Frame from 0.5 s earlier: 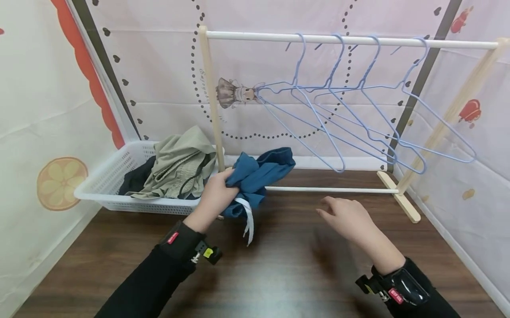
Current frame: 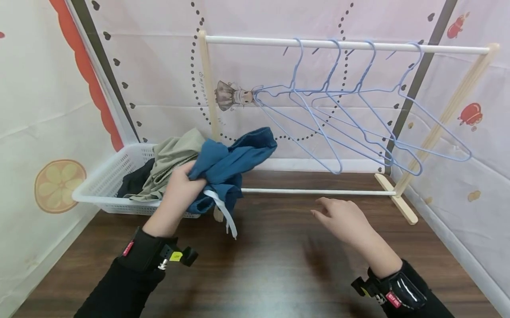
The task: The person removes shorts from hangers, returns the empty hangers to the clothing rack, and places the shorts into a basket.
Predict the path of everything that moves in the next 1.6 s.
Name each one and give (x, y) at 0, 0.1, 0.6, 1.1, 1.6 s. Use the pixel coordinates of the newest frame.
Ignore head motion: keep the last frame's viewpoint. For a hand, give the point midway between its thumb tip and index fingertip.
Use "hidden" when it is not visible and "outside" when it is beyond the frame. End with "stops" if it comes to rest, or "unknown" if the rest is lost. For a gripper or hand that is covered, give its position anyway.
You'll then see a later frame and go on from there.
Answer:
blue shorts with white drawstring: (226, 168) (219, 164) (172, 145) (127, 119) hidden
left hand: (197, 175) (190, 172) (145, 153) (101, 137) unknown

